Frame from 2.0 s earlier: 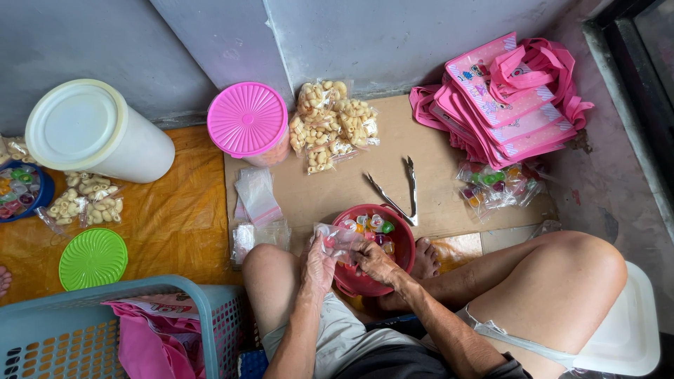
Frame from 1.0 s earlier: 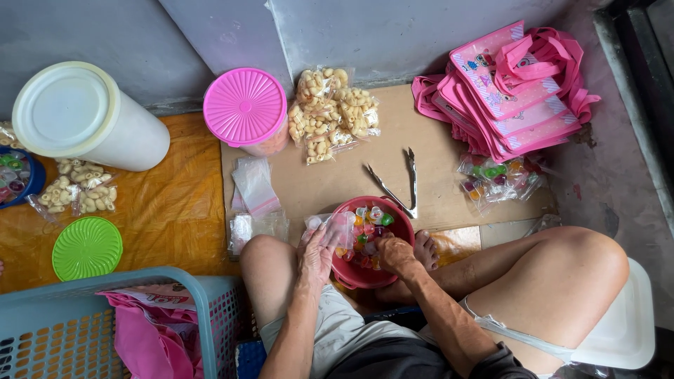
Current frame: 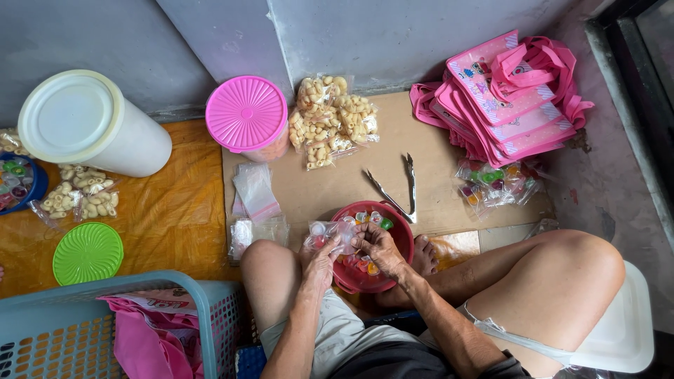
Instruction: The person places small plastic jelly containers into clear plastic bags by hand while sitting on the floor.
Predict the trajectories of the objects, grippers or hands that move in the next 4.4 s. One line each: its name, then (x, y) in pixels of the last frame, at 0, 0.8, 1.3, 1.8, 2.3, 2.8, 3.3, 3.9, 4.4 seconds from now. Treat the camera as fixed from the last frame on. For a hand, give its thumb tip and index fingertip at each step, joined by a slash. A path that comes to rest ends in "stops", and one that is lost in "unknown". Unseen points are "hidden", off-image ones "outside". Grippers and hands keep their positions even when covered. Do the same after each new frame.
clear plastic bag for jelly cups: (332, 236) (332, 234) (330, 234) (330, 235) (329, 234) (331, 233) (334, 234) (349, 239) (358, 249)
small orange jelly cup: hidden hidden hidden hidden (365, 227) (344, 236) (336, 242) (358, 244) (362, 250)
left hand: (341, 236)/(326, 230) (326, 230)/(323, 228) (324, 227)/(321, 228) (321, 228)/(319, 228) (321, 228)/(318, 229) (324, 229)/(320, 229) (327, 229)/(324, 229) (332, 229)/(334, 230) (345, 236)/(347, 239)
right hand: (350, 242)/(351, 232) (355, 238)/(350, 243) (359, 232)/(353, 229) (374, 259)/(378, 262) (360, 233)/(368, 222) (349, 239)/(350, 234) (350, 247)/(346, 253) (358, 231)/(360, 233) (370, 236)/(373, 225)

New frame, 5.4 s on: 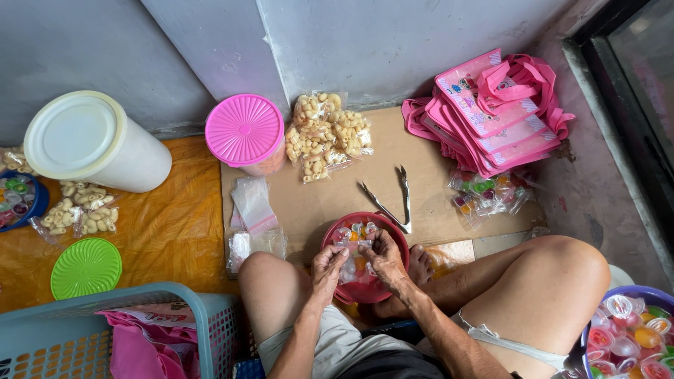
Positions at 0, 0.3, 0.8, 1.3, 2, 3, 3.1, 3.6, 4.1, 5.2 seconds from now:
clear plastic bag for jelly cups: (354, 261) (351, 260) (351, 260) (352, 258) (353, 263) (353, 262) (353, 261) (352, 267) (347, 262) (437, 205)
small orange jelly cup: (359, 263) (360, 262) (359, 266) (361, 264) hidden hidden hidden hidden hidden (443, 206)
left hand: (344, 249)/(344, 253) (353, 251)/(346, 245) (347, 252)/(334, 240) (343, 251)/(334, 244) (342, 249)/(345, 255) (343, 246)/(340, 250) (342, 246)/(340, 250) (344, 250)/(329, 245) (338, 248)/(326, 245) (253, 225)/(246, 222)
right hand: (360, 249)/(366, 240) (360, 248)/(367, 242) (359, 251)/(367, 244) (357, 256)/(364, 242) (362, 253)/(365, 244) (361, 245)/(359, 254) (362, 245)/(360, 253) (361, 252)/(361, 258) (358, 249)/(357, 255) (377, 248)/(384, 232)

